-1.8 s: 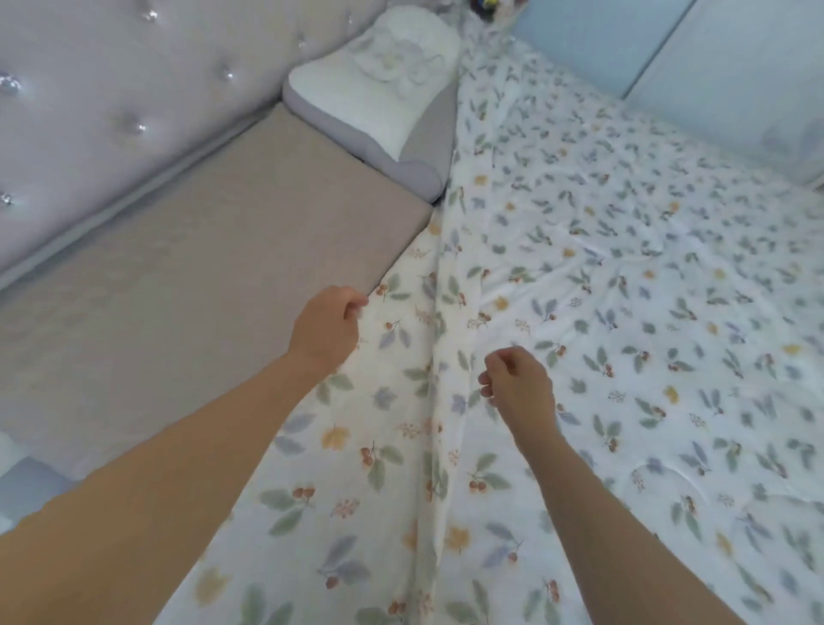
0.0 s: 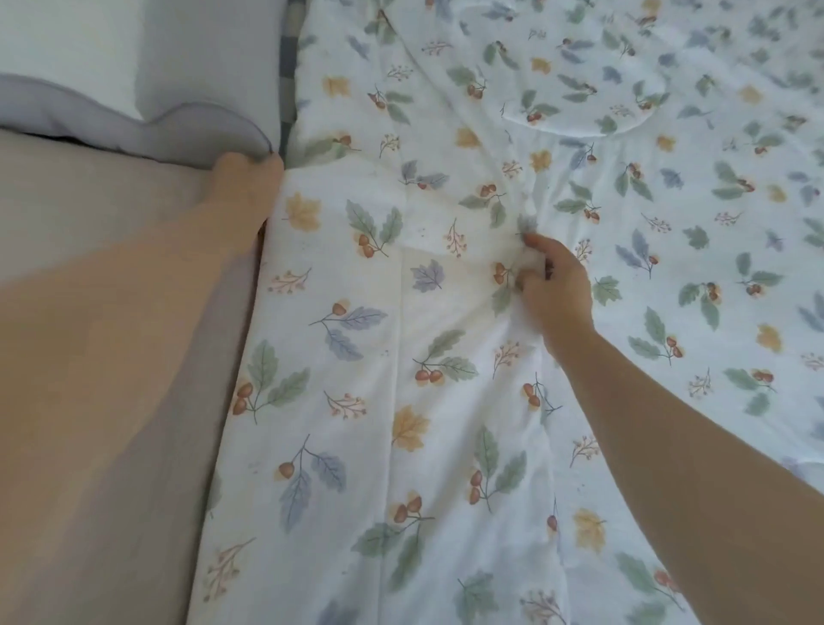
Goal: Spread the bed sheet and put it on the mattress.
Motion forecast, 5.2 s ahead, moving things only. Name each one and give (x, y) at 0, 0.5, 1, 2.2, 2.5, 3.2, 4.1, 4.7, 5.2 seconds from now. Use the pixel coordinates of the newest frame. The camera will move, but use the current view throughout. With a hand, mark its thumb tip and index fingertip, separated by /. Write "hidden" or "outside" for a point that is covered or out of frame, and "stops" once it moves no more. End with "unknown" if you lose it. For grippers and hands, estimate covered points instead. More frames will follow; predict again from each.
white leaf-patterned quilted bed sheet: (605, 219) (612, 252) (626, 317) outside outside (497, 169) stops
left hand: (280, 160)/(275, 186) (325, 190)/(323, 202) (290, 185)/(296, 208) outside outside unknown
right hand: (533, 271)/(524, 231) (558, 275)/(549, 238) (589, 351)/(600, 313) outside outside unknown

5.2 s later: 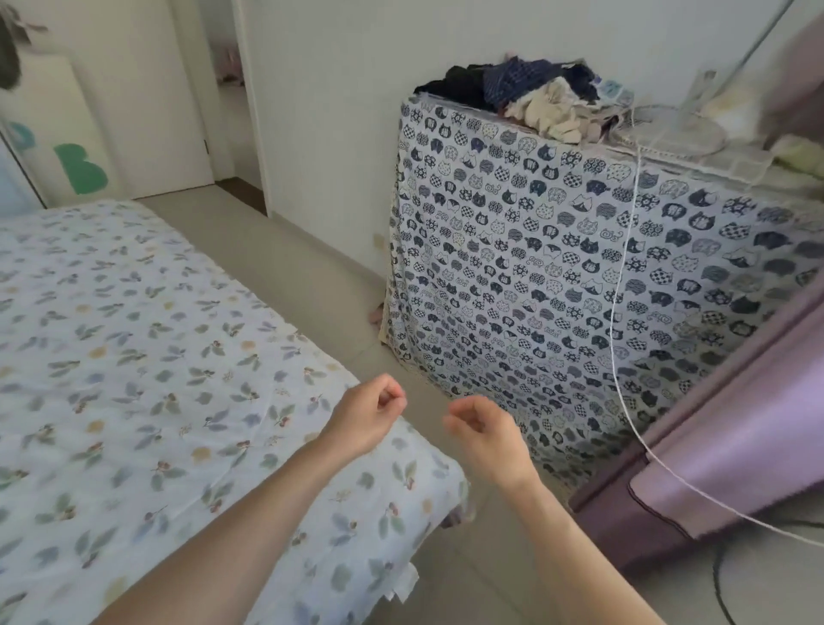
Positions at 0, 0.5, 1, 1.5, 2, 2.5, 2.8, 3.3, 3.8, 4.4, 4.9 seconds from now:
left hand: (403, 397)/(406, 402) (453, 269)/(458, 267) (385, 209)/(380, 208) (288, 186)/(285, 187) (200, 135)/(199, 137) (160, 108)/(158, 109) (123, 101)/(121, 104) (39, 83)/(38, 85) outside outside outside
right hand: (447, 415)/(448, 408) (482, 267)/(481, 260) (414, 204)/(410, 201) (303, 179)/(303, 173) (221, 138)/(220, 133) (173, 109)/(171, 104) (144, 103)/(142, 98) (59, 81)/(56, 76) outside outside outside

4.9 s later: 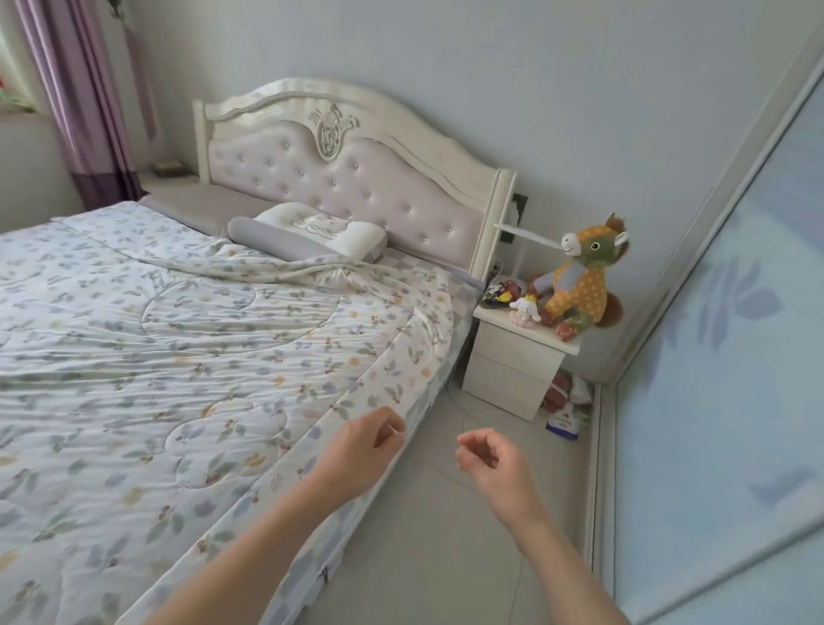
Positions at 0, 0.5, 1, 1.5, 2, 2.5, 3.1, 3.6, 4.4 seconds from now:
white leaf-patterned quilted bed sheet: (167, 374) (167, 374) (167, 374) (167, 374) (361, 244) (310, 304) (322, 347) (320, 350) (325, 343)
left hand: (397, 428)/(403, 429) (440, 310)/(441, 309) (434, 259)/(435, 260) (421, 269)/(420, 272) (414, 251)/(401, 263) (395, 362)/(373, 355) (404, 395)/(398, 395) (409, 412)/(414, 411) (386, 396)/(380, 396)
right hand: (455, 452)/(455, 446) (492, 306)/(493, 303) (469, 263)/(469, 261) (442, 278)/(441, 277) (420, 273)/(412, 271) (434, 337)/(422, 330) (464, 341)/(455, 338) (469, 349)/(466, 342) (451, 343)/(455, 345)

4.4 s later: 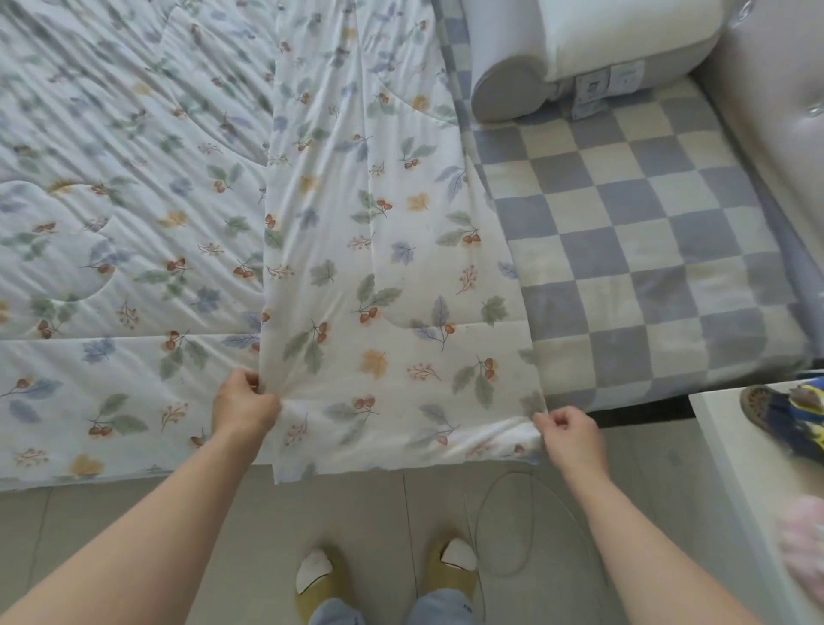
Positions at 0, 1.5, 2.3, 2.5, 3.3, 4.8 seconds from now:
white leaf-patterned quilted bed sheet: (206, 206) (299, 23) (344, 69) (330, 114) (244, 176) (66, 118)
left hand: (270, 393)/(267, 381) (403, 38)/(402, 46) (446, 68)/(451, 67) (478, 160)/(503, 162) (350, 349)/(326, 321) (115, 418)/(110, 408)
right hand: (539, 412)/(545, 423) (440, 123)/(452, 143) (498, 162)/(495, 178) (521, 234)/(516, 243) (524, 402)/(537, 391) (377, 367)/(411, 312)

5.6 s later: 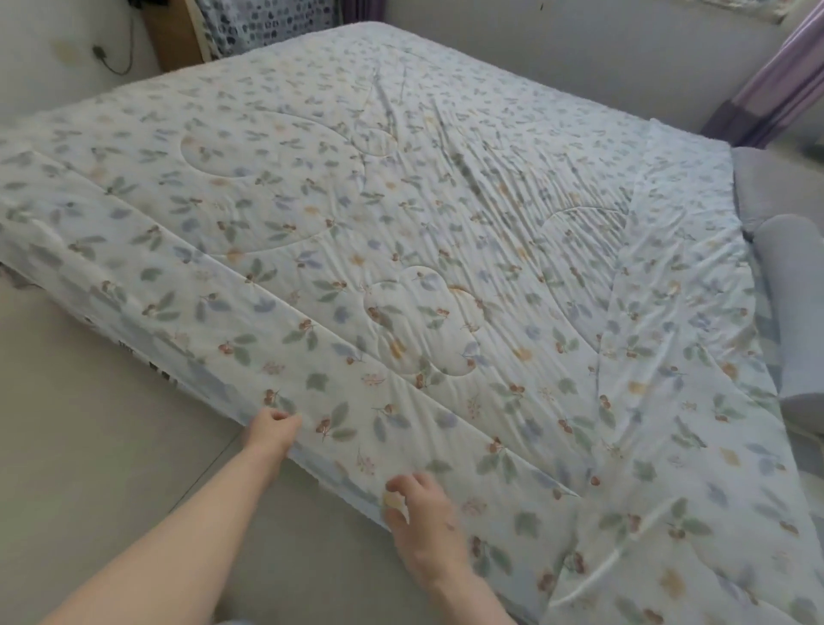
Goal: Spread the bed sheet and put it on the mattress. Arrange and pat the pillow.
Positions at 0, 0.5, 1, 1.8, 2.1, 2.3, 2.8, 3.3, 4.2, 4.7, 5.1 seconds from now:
white leaf-patterned quilted bed sheet: (425, 219) (365, 236) (310, 214) (240, 179) (209, 153) (183, 131) (134, 106) (481, 240) stops
left hand: (294, 418)/(290, 419) (220, 354)/(207, 369) (169, 320)/(159, 323) (66, 284)/(63, 271) (37, 226)/(14, 223) (1, 192)/outside outside outside (304, 79)/(343, 76) (801, 258)/(823, 267) outside
right hand: (387, 494)/(386, 470) (320, 478)/(311, 443) (217, 421)/(224, 394) (130, 323)/(122, 318) (75, 275)/(85, 264) (21, 254)/(38, 234) outside outside/(1, 150) (515, 201)/(539, 181) outside outside

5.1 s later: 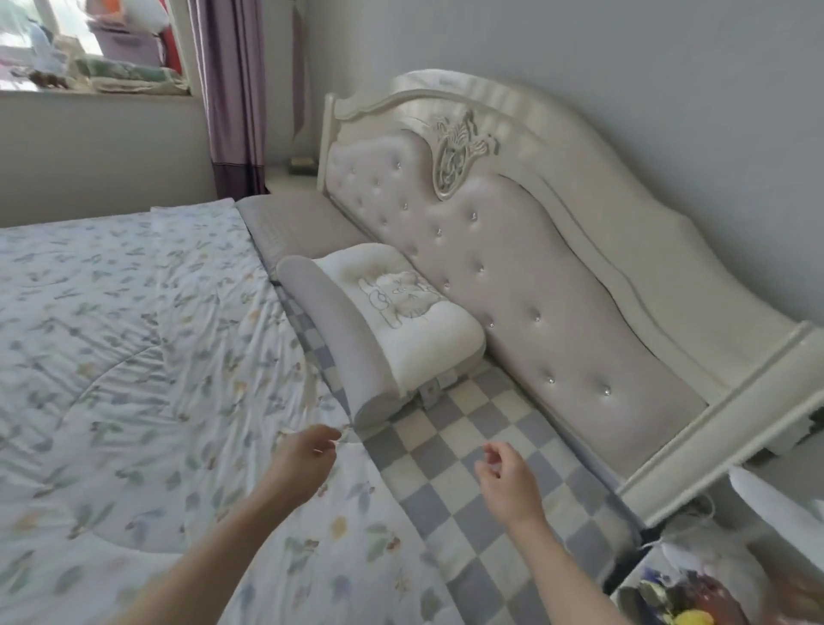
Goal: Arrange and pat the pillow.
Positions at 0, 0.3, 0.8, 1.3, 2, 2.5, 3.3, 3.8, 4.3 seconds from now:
white and gray cat pillow: (380, 322) (380, 322) (396, 323) (435, 345) (464, 437) stops
left hand: (326, 444)/(339, 427) (388, 421)/(394, 410) (383, 426)/(396, 410) (417, 423)/(413, 442) (449, 490)/(448, 480) (450, 460)/(446, 434) (382, 429)/(364, 413) (341, 435)/(325, 416) (353, 403)/(342, 391)
right hand: (481, 464)/(480, 450) (469, 400)/(465, 402) (430, 378)/(434, 383) (487, 385)/(494, 402) (592, 462)/(614, 436) (539, 459)/(546, 445) (440, 413)/(445, 398) (402, 416)/(399, 398) (390, 315)/(390, 291)

